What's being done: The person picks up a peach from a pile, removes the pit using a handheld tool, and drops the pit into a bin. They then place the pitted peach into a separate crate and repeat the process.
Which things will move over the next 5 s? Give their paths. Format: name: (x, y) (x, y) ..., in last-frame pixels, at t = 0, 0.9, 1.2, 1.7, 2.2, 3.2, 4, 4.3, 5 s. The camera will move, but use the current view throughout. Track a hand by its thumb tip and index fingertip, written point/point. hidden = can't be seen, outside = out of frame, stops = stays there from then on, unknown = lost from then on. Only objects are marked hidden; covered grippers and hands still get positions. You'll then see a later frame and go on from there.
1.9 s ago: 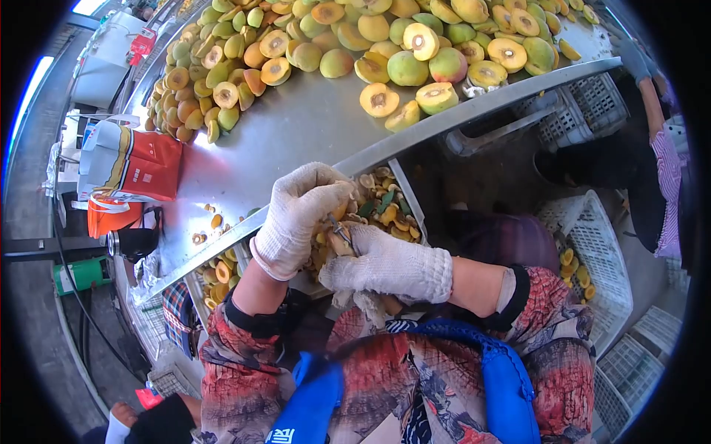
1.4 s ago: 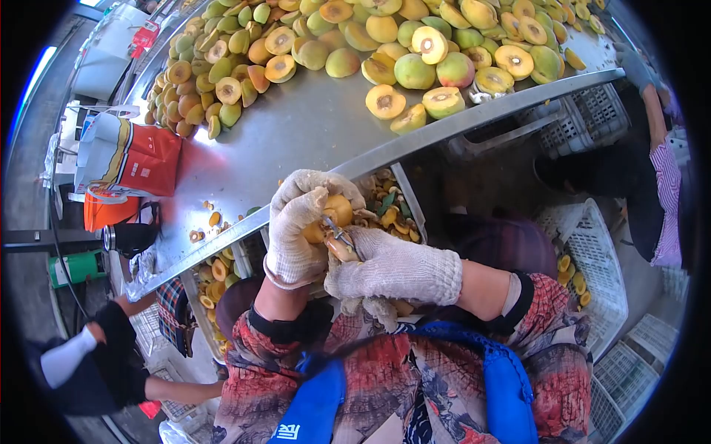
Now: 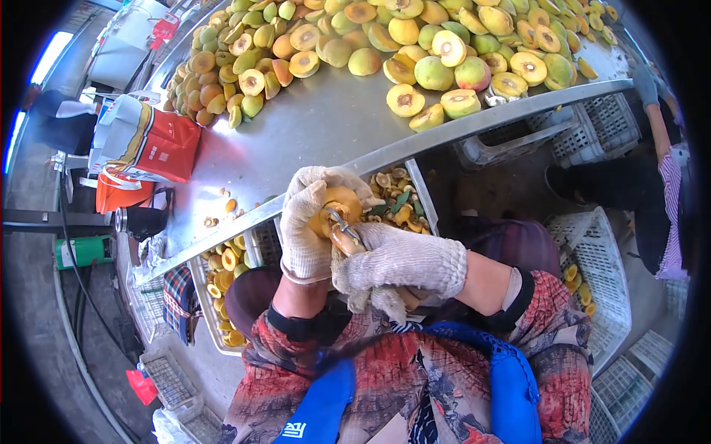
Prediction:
metal pitting tool: (344, 234) (339, 222) (337, 218) (341, 219) (358, 219) (359, 222) (360, 190) (365, 192) (362, 200)
yellow peach half: (337, 210) (325, 217) (323, 222) (215, 252) hidden hidden hidden hidden hidden
yellow peach half: (405, 101) (405, 101) (405, 101) (405, 101) (405, 101) (333, 233) (335, 191) (329, 183) (341, 190)
left hand: (311, 188)/(332, 176) (314, 187)/(329, 185) (319, 193)/(329, 190) (199, 232)/(206, 230) (343, 115)/(326, 99) (336, 230)/(334, 212) (292, 153)/(338, 161) (278, 146)/(326, 155) (289, 159)/(339, 165)
right hand: (341, 281)/(338, 276) (357, 234)/(353, 218) (356, 219)/(358, 210) (358, 225)/(365, 216) (380, 227)/(376, 220) (372, 232)/(376, 225) (356, 197)/(369, 175) (372, 214)/(375, 190) (368, 234)/(367, 204)

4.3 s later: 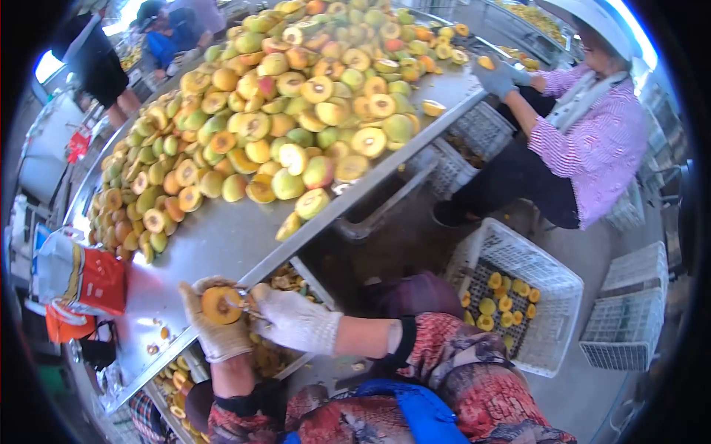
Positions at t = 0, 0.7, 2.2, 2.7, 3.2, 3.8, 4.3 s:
metal pitting tool: (249, 304) (252, 310) (254, 340) (254, 340) (242, 341) (242, 340) (236, 342)
yellow peach half: (221, 305) (229, 309) (237, 317) (235, 322) (223, 327) (215, 325) (212, 329)
left hand: (179, 285)/(212, 286) (188, 294)/(222, 291) (230, 288)/(249, 306) (228, 294)/(246, 308) (202, 296)/(228, 311) (195, 299)/(218, 307) (188, 308)/(215, 311)
right hand: (260, 319)/(256, 301) (265, 334)/(256, 312) (258, 361)/(260, 339) (256, 366)/(256, 349) (249, 369)/(252, 368) (247, 360)/(242, 339) (242, 375)/(244, 367)

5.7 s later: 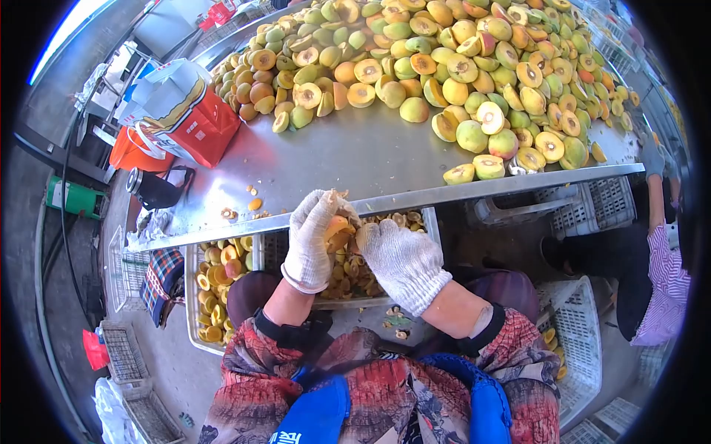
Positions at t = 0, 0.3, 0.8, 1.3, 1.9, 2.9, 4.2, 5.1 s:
metal pitting tool: (360, 230) (351, 232) (373, 241) (385, 240) (381, 221) (388, 235) (383, 264) (388, 264)
yellow peach half: (307, 95) (307, 95) (307, 95) (314, 119) (325, 152) (371, 225) (392, 236) (374, 246)
yellow-green peach half: hidden hidden hidden hidden (309, 112) (308, 144) stops
left hand: (323, 194)/(345, 208) (330, 197)/(336, 210) (223, 252)/(206, 248) (334, 93)/(346, 73) (340, 132)/(336, 134) (371, 196)/(387, 195) (414, 224)/(412, 225) (413, 230)/(406, 232)
right hand: (371, 247)/(376, 243) (370, 243)/(371, 241) (388, 248)/(396, 240) (396, 253)/(400, 246) (381, 242)/(390, 223) (387, 260)/(389, 235) (373, 290)/(381, 269) (372, 293)/(372, 285)

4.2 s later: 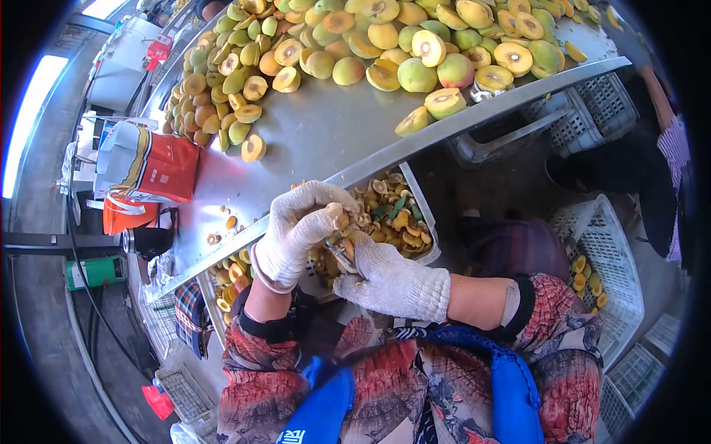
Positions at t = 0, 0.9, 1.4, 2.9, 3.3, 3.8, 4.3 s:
metal pitting tool: (343, 252) (343, 253) (349, 249) (333, 231) (343, 212) (356, 211) (337, 217)
yellow peach half: (338, 221) (324, 237) (332, 230) (206, 242) hidden hidden hidden
yellow-green peach half: (253, 148) (253, 148) (253, 148) (253, 148) (253, 148) (258, 149) (281, 226)
left hand: (336, 210)/(348, 206) (348, 212)/(353, 212) (358, 203)/(361, 205) (218, 233)/(215, 238) (242, 147)/(226, 145) (269, 148)/(263, 126) (278, 220)/(292, 191)
right hand: (335, 284)/(346, 256) (330, 290)/(335, 278) (337, 281)/(336, 276) (356, 231)/(354, 204) (371, 222)/(352, 202) (368, 218)/(374, 211) (358, 235)/(357, 214)

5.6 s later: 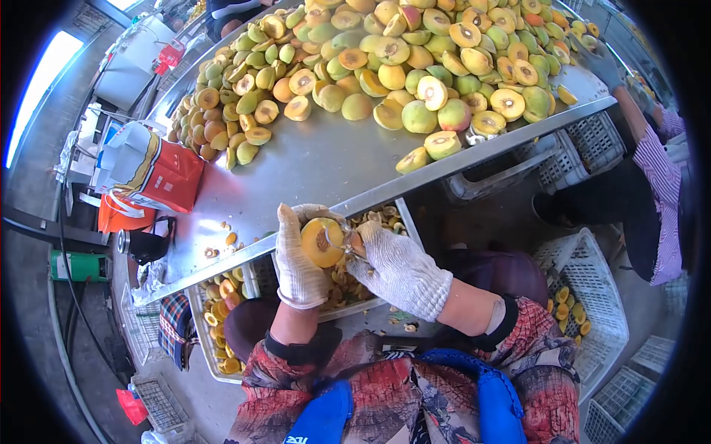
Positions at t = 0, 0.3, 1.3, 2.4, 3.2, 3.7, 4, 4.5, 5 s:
metal pitting tool: (351, 243) (346, 252) (344, 270) (346, 282) (351, 281) (350, 292) (351, 279) (348, 274) (350, 257)
yellow-green peach half: (322, 241) (328, 249) (334, 252) (336, 260) (334, 254) (338, 261) (340, 247) (337, 249) (338, 240)
left hand: (279, 211)/(323, 213) (285, 219)/(327, 222) (320, 235)/(334, 227) (335, 245)/(341, 238) (355, 252)/(352, 237) (361, 267)/(365, 260) (367, 251)/(370, 241) (338, 246)/(355, 237) (325, 219)/(344, 220)
right hand: (356, 264)/(350, 241) (355, 276)/(347, 252) (341, 296)/(344, 270) (338, 313)/(338, 286) (335, 298)/(334, 277) (335, 314)/(333, 303) (339, 306)/(339, 306) (339, 298)/(343, 283) (352, 278)/(354, 252)

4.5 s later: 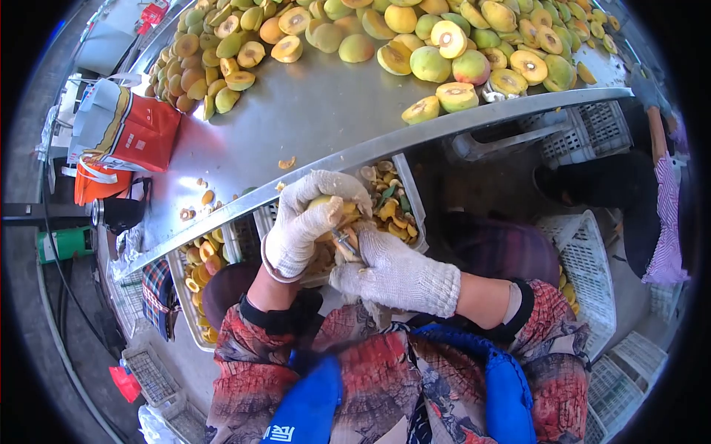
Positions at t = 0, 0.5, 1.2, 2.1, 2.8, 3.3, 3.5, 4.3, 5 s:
metal pitting tool: (344, 241) (345, 219) (322, 200) (352, 201) (386, 181) (350, 180) (339, 193) (334, 218) (344, 236)
yellow-green peach half: (333, 212) (334, 200) (305, 188) hidden hidden hidden hidden hidden hidden
large yellow peach half: (396, 58) (396, 58) (396, 58) (396, 58) (372, 60) (314, 154) (312, 187) (335, 204) (371, 206)
left hand: (337, 208)/(357, 196) (319, 172)/(342, 174) (278, 160)/(293, 160) (326, 209)/(332, 195) (380, 62)/(368, 48) (302, 139)/(315, 129) (257, 156)/(305, 154) (285, 180)/(325, 174) (366, 188)/(371, 190)
right hand: (334, 272)/(338, 252) (347, 245)/(350, 213) (340, 206)/(342, 197) (374, 203)/(376, 198) (394, 200)/(390, 191) (347, 211)/(351, 179) (348, 220)/(341, 190) (339, 232)/(345, 217) (342, 263)/(348, 232)

